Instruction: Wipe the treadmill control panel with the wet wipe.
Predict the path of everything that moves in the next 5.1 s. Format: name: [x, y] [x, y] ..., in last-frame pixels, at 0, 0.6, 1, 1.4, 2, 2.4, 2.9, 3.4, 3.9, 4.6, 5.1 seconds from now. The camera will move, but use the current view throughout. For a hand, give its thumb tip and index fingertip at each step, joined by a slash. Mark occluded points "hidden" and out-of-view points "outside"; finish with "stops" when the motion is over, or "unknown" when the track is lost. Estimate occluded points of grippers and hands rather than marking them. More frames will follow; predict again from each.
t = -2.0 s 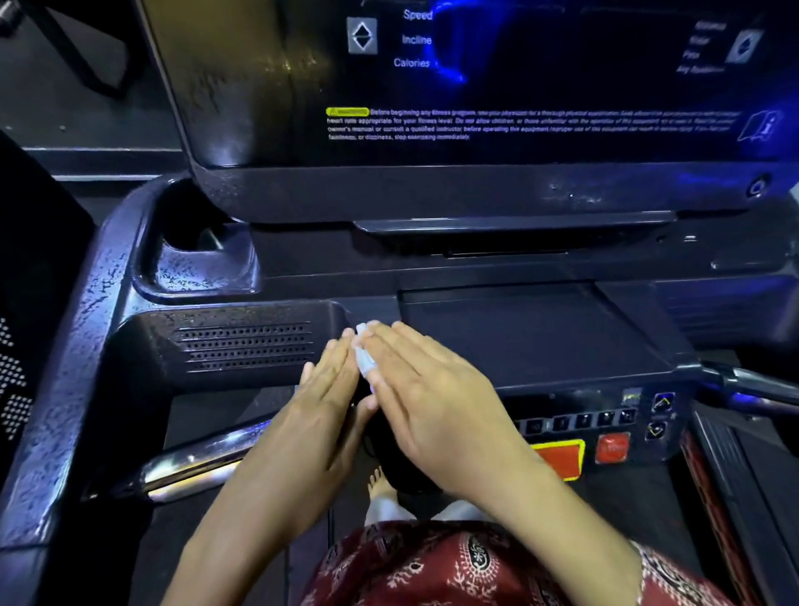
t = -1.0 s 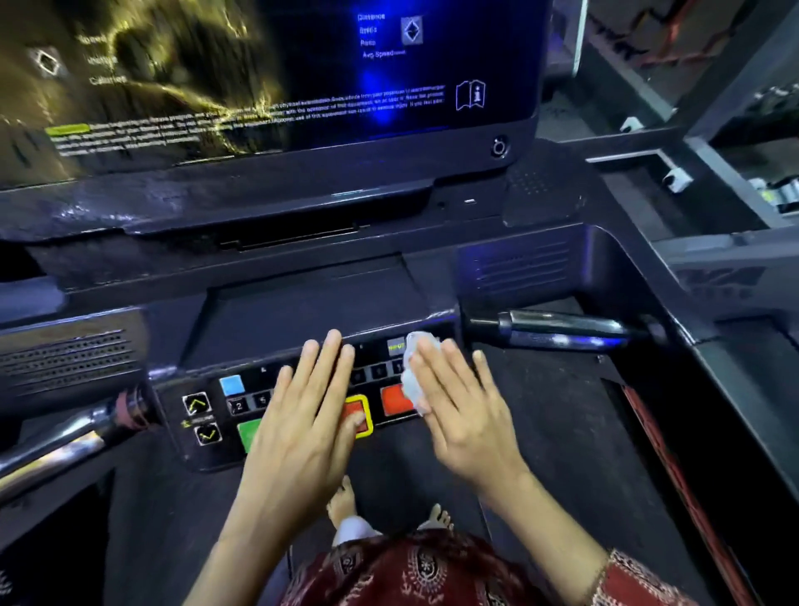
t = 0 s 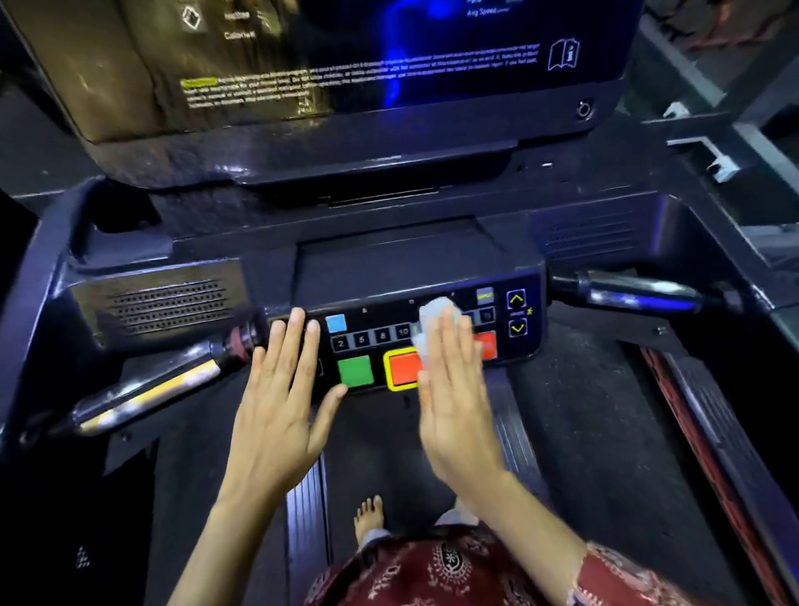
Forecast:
white wet wipe: [433, 321] [286, 338] [260, 318] [327, 325] [395, 372] [447, 277] [545, 257] [584, 281] [591, 291] [686, 292] [713, 271]
left hand: [342, 380]/[310, 315] [274, 381]/[244, 315] [267, 381]/[238, 320] [268, 380]/[235, 321] [323, 371]/[305, 312] [422, 342]/[407, 288] [526, 315]/[514, 258] [570, 305]/[557, 262] [580, 299]/[565, 260] [584, 297]/[577, 258] [583, 296]/[578, 258]
right hand: [436, 366]/[445, 313] [319, 355]/[303, 304] [272, 344]/[274, 298] [352, 353]/[347, 304] [436, 384]/[410, 352] [467, 292]/[465, 257] [553, 282]/[550, 242] [603, 289]/[594, 264] [612, 299]/[609, 266] [701, 301]/[693, 284] [743, 317]/[731, 273]

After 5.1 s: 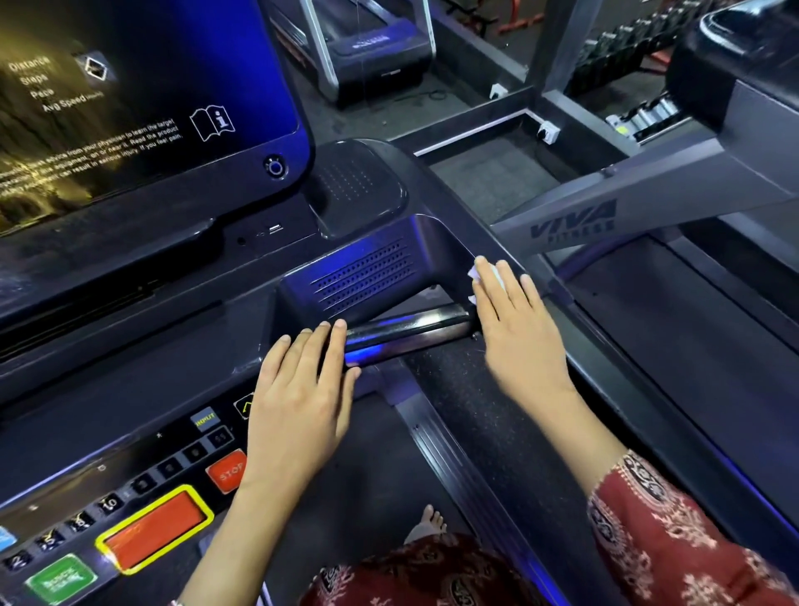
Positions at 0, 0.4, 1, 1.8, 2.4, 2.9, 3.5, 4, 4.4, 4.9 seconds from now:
white wet wipe: [476, 281] [492, 333] [453, 320] [434, 332] [481, 347] [487, 286] [483, 258] [623, 390] [630, 403] [794, 577]
left hand: [344, 360]/[327, 321] [343, 361]/[325, 321] [309, 377]/[310, 334] [288, 388]/[285, 344] [389, 379]/[385, 339] [457, 317]/[440, 291] [450, 233]/[447, 191] [530, 305]/[523, 279] [578, 355]/[577, 321] [722, 501]/[706, 449]
right hand: [511, 319]/[492, 278] [497, 333]/[497, 303] [454, 324]/[460, 299] [468, 342]/[457, 305] [523, 349]/[500, 325] [496, 307]/[506, 267] [496, 261]/[505, 221] [636, 377]/[639, 393] [675, 425]/[674, 430] outside

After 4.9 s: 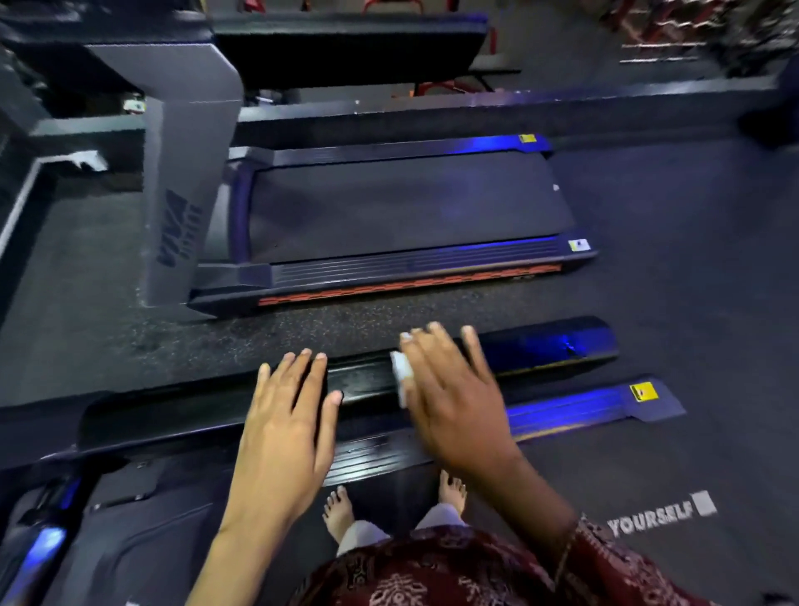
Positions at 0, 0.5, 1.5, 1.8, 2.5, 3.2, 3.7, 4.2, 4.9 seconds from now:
white wet wipe: [402, 372] [477, 364] [584, 339] [514, 365] [409, 380] [180, 411] outside [93, 434] [510, 351]
left hand: [333, 393]/[313, 359] [460, 372]/[431, 339] [503, 363]/[476, 330] [480, 376]/[460, 338] [303, 413]/[284, 377] [76, 453]/[60, 418] outside [42, 481]/[35, 445] [413, 443]/[374, 391]
right hand: [409, 371]/[410, 342] [510, 361]/[505, 327] [595, 337]/[592, 315] [532, 371]/[519, 331] [405, 383]/[401, 343] [181, 411]/[199, 365] outside [147, 437]/[82, 405] [549, 391]/[533, 339]

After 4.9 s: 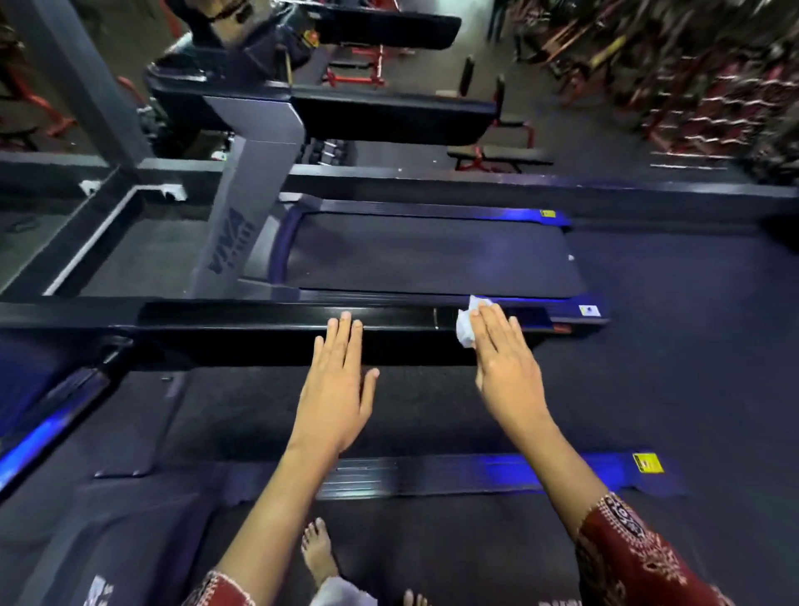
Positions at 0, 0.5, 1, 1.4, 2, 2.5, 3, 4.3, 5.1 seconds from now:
white wet wipe: [468, 324] [475, 326] [453, 333] [460, 338] [521, 330] [488, 347] [412, 353] [463, 346] [403, 356]
left hand: [374, 368]/[353, 330] [405, 354]/[399, 312] [420, 345]/[405, 317] [421, 347]/[404, 320] [421, 349]/[405, 325] [415, 353]/[404, 330] [361, 358]/[344, 342] [407, 359]/[395, 340] [373, 362]/[358, 344]
right hand: [498, 363]/[486, 313] [467, 335]/[484, 310] [452, 354]/[469, 332] [470, 354]/[486, 336] [508, 345]/[542, 326] [481, 358]/[511, 342] [406, 358]/[416, 344] [469, 356]/[486, 338] [431, 361]/[416, 358]

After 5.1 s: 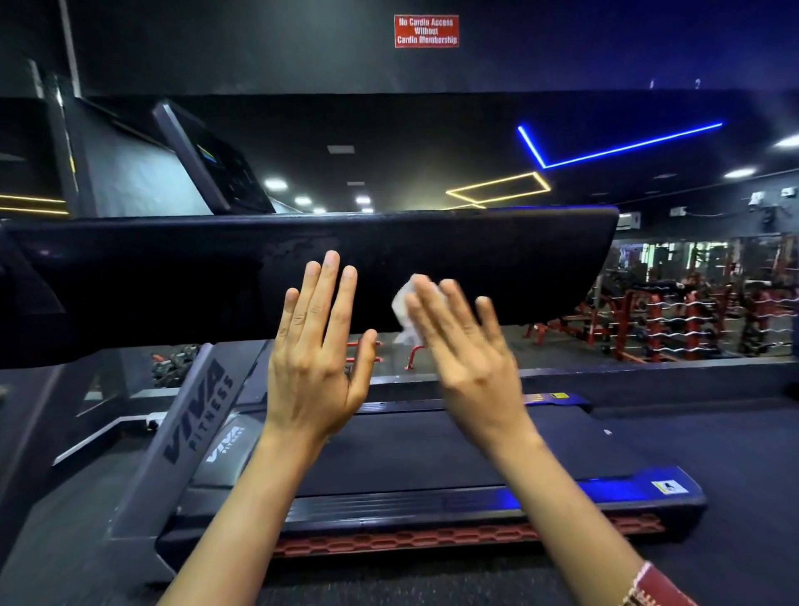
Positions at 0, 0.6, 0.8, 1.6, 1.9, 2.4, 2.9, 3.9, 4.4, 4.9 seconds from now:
white wet wipe: [409, 309] [500, 304] [560, 290] [373, 230] [310, 302] [305, 280] [319, 313] [348, 301] [325, 285] [155, 303]
left hand: [362, 319]/[337, 265] [382, 322]/[349, 269] [383, 322]/[350, 269] [269, 314]/[223, 260] [237, 324]/[193, 271] [196, 336]/[153, 283] [210, 356]/[172, 304] [283, 350]/[254, 297] [240, 355]/[214, 300] [108, 343]/[60, 289]
right hand: [456, 332]/[429, 283] [546, 317]/[526, 273] [575, 307]/[583, 265] [382, 255]/[399, 199] [347, 319]/[332, 257] [324, 306]/[313, 245] [374, 329]/[326, 284] [385, 312]/[382, 258] [353, 308]/[338, 260] [218, 342]/[168, 283]

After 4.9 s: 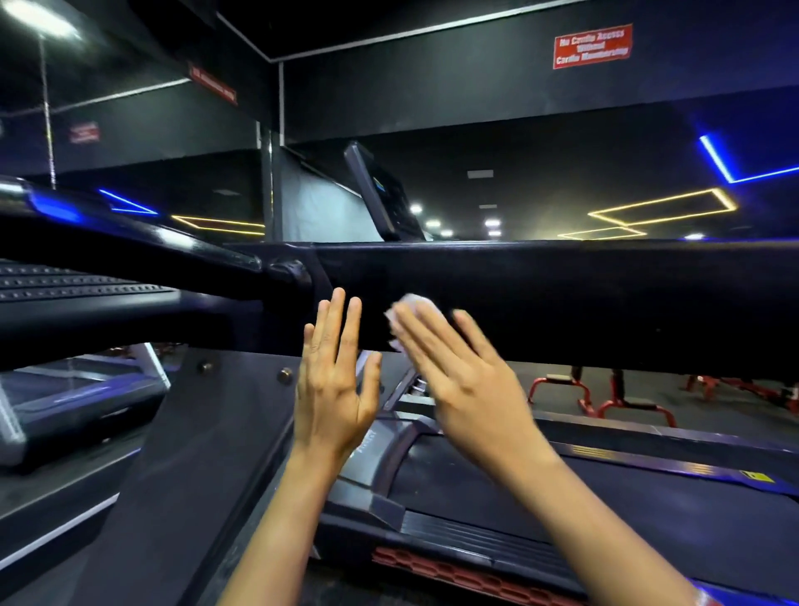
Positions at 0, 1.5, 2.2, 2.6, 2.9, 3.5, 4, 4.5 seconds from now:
white wet wipe: [409, 315] [389, 313] [424, 267] [467, 308] [512, 319] [409, 295] [614, 280] outside
left hand: [366, 345]/[339, 297] [345, 354]/[309, 307] [400, 336]/[364, 288] [437, 344]/[404, 292] [428, 350]/[397, 296] [365, 341]/[333, 295] [465, 345]/[439, 289] [592, 344]/[561, 282]
right hand: [456, 356]/[422, 299] [416, 351]/[385, 317] [464, 294]/[451, 242] [523, 355]/[489, 300] [551, 353]/[516, 312] [439, 337]/[413, 281] [643, 322]/[660, 256] outside

